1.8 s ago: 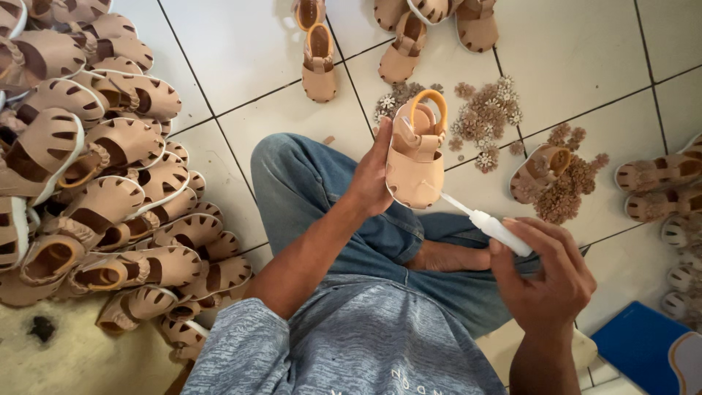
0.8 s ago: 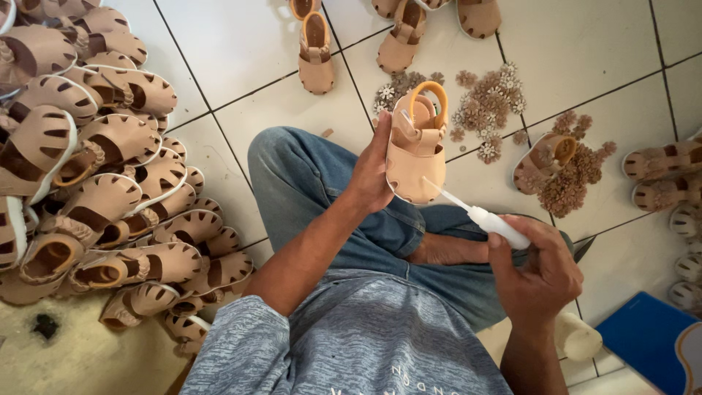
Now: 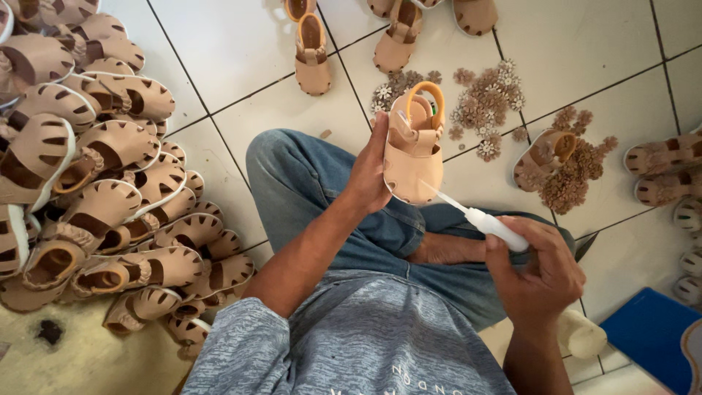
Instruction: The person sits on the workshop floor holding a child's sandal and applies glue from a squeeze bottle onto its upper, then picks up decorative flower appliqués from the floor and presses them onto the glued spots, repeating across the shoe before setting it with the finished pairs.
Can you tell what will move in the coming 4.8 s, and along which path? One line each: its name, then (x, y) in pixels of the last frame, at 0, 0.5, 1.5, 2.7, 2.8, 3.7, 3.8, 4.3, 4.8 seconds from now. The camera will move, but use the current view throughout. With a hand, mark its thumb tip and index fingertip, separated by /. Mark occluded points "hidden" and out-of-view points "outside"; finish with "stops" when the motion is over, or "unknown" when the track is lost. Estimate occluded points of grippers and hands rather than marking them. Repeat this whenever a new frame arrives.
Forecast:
tan child's sandal: (414, 147) (414, 148) (381, 133) (383, 128) (383, 130) (421, 148) stops
white glue squeeze bottle: (496, 229) (498, 227) (487, 140) (449, 90) stops
tan flower appliqué: hidden hidden hidden (463, 127) (457, 128) (437, 197) (433, 196) (428, 190) (429, 186)
left hand: (379, 118)/(420, 116) (379, 119)/(420, 119) (346, 109)/(391, 110) (350, 104)/(397, 114) (350, 105)/(396, 115) (389, 120)/(430, 121) stops
right hand: (494, 232)/(511, 222) (495, 228)/(511, 219) (479, 148)/(480, 140) (454, 118)/(465, 122) (452, 122)/(462, 119) (450, 201)/(447, 197) (443, 198)/(444, 196) (440, 189)/(443, 189) (441, 187)/(444, 187)

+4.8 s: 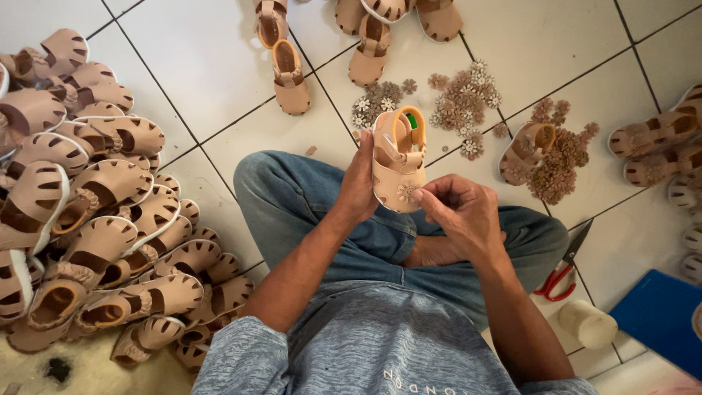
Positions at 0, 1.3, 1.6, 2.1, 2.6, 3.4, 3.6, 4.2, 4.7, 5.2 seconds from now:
tan child's sandal: (399, 160) (408, 197) (409, 199) (406, 198) (404, 194) (369, 153) (376, 150) (385, 149) (399, 163) (399, 165)
white glue squeeze bottle: (424, 97) (424, 97) (424, 97) (424, 97) (424, 97) (424, 97) (424, 97) (487, 162) (485, 186) (482, 185)
tan flower appliqué: (407, 193) (407, 222) (404, 226) (400, 225) (397, 220) (384, 176) (393, 172) hidden hidden hidden
left hand: (363, 135)/(401, 130) (396, 156)/(423, 170) (398, 159)/(424, 176) (399, 157)/(426, 180) (395, 154)/(421, 175) (337, 132)/(364, 132) (343, 129)/(364, 127) (363, 129)/(366, 134) (379, 145)/(380, 144) (382, 146)/(381, 145)
right hand: (419, 193)/(422, 192) (403, 228)/(401, 221) (402, 230)/(405, 231) (405, 234)/(405, 229) (399, 225)/(398, 227) (432, 133)/(450, 116) (414, 101)/(434, 83) (486, 168)/(492, 153) (481, 192)/(491, 176) (477, 189)/(487, 174)

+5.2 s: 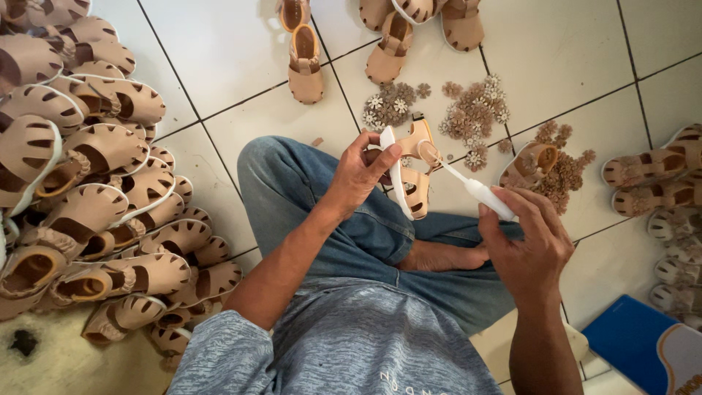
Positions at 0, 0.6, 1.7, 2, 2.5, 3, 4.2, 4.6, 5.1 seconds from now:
tan child's sandal: (409, 170) (411, 172) (413, 178) (411, 177) (410, 176) (384, 159) (387, 157) (390, 159) (410, 167)
white glue squeeze bottle: (489, 200) (490, 202) (489, 204) (490, 206) (490, 204) (503, 167) (436, 103) stops
tan flower appliqué: hidden hidden hidden hidden hidden hidden hidden (476, 127) (494, 141)
left hand: (396, 148)/(393, 148) (398, 150)/(395, 148) (399, 154)/(395, 154) (399, 152)/(395, 152) (399, 152)/(394, 151) (367, 137)/(365, 138) (370, 137)/(370, 139) (374, 138)/(374, 139) (397, 146)/(396, 144)
right hand: (487, 204)/(501, 190) (488, 207)/(501, 193) (487, 209)/(501, 197) (488, 211)/(502, 199) (489, 209)/(503, 199) (500, 177)/(505, 163) (480, 132)/(487, 124) (468, 124)/(478, 122) (494, 136)/(498, 135)

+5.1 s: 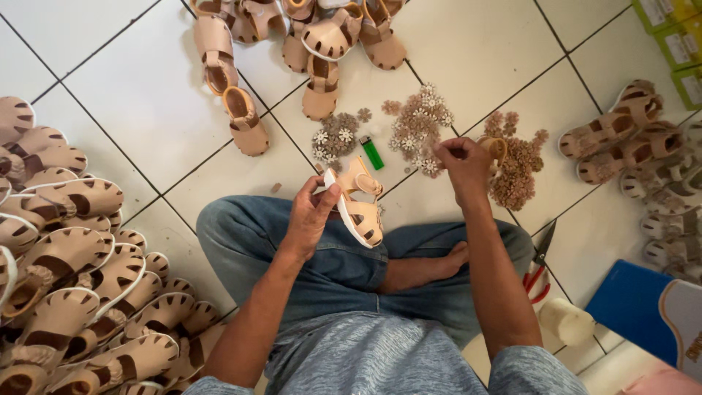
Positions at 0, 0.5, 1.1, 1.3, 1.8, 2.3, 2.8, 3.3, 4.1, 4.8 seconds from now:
tan child's sandal: (356, 202) (364, 207) (368, 216) (369, 217) (370, 217) (378, 231) (381, 234) (387, 246) (391, 264) (370, 233)
tan flower appliqué: (438, 151) (419, 179) (382, 199) (382, 199) (384, 200) (392, 219) (396, 227) (403, 236) (408, 258) (366, 221)
left hand: (336, 187)/(339, 182) (343, 193)/(345, 188) (353, 204)/(350, 192) (355, 204)/(352, 191) (358, 204)/(352, 191) (367, 219)/(362, 199) (371, 223)/(368, 204) (376, 236)/(373, 215) (385, 263)/(378, 228) (344, 198)/(373, 193)
right hand: (436, 147)/(440, 145) (429, 182)/(427, 174) (391, 200)/(397, 200) (392, 200)/(398, 199) (394, 201)/(402, 202) (397, 223)/(392, 211) (397, 228)/(395, 227) (405, 238)/(402, 237) (410, 263)/(405, 254) (383, 238)/(384, 229)

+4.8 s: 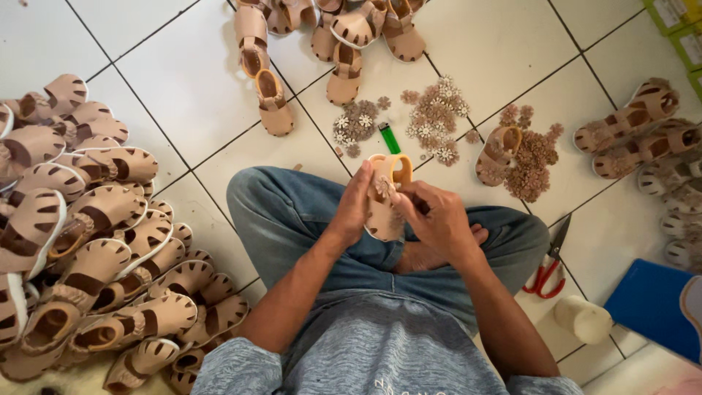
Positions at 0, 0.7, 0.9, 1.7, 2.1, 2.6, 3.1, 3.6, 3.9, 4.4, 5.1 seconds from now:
tan child's sandal: (386, 197) (342, 159) (338, 151) (359, 155) (356, 154) (355, 155) (356, 158) (356, 157) (357, 158) (349, 159) (327, 158)
white glue squeeze bottle: (396, 114) (396, 114) (394, 112) (455, 204) (438, 209) (433, 210) (435, 212) (439, 217) (442, 216) (449, 212) (397, 118)
tan flower appliqué: (397, 219) (350, 178) (348, 170) (358, 184) (356, 184) (355, 187) (357, 189) (355, 189) (356, 190) (346, 191) (326, 187)
tan flower appliqué: (383, 189) (326, 148) (324, 141) hidden hidden hidden hidden hidden hidden hidden hidden
left hand: (363, 165)/(391, 165) (310, 137)/(347, 133) (307, 130)/(343, 126) (331, 138)/(358, 130) (337, 138)/(360, 132) (333, 138)/(358, 133) (337, 142)/(360, 134) (338, 141)/(358, 133) (340, 143)/(360, 134) (345, 155)/(353, 138) (318, 143)/(334, 134)
right hand: (399, 198)/(400, 191) (381, 124)/(400, 103) (382, 111)/(397, 105) (456, 208)/(466, 192) (438, 212)/(445, 197) (431, 213)/(440, 198) (434, 215)/(442, 199) (439, 217)/(447, 201) (440, 215)/(446, 200) (448, 217)/(455, 200) (391, 116)/(401, 110)

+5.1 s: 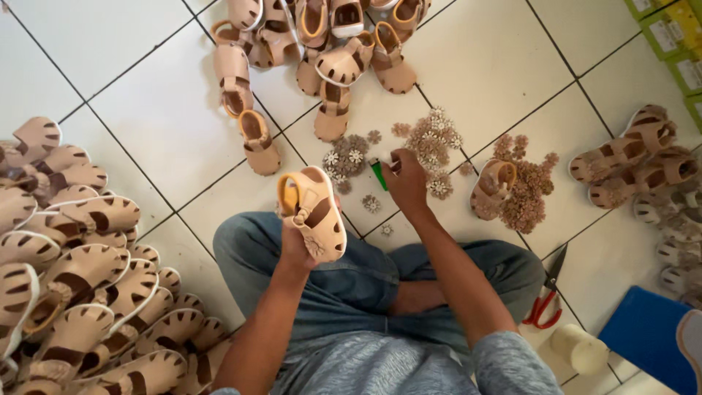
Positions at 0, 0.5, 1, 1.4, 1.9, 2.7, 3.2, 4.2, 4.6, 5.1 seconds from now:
tan child's sandal: (313, 214) (318, 215) (311, 218) (299, 220) (312, 217) (340, 211) (340, 215) (342, 219) (344, 220) (356, 235)
tan flower appliqué: (313, 245) (318, 246) (312, 248) (300, 251) (313, 248) (344, 242) (346, 245) (349, 251) (350, 252) (347, 261)
tan and white flower appliqué: (371, 203) (371, 203) (371, 203) (368, 205) (364, 207) (357, 242) (355, 242) (360, 243) (362, 241) (366, 260)
left hand: (303, 200)/(320, 187) (309, 199)/(331, 191) (301, 201)/(322, 187) (286, 203)/(311, 193) (303, 208)/(317, 191) (308, 197)/(337, 186) (309, 196)/(332, 182) (308, 201)/(336, 198) (312, 200)/(337, 197) (337, 206)/(358, 207)
right hand: (380, 160)/(390, 153) (389, 165)/(394, 150) (405, 178)/(409, 171) (339, 189)/(349, 180) (369, 206)/(367, 201) (364, 243)/(364, 244) (363, 242)/(366, 243) (365, 241)/(374, 243) (368, 241)/(376, 241) (369, 269)/(365, 245)

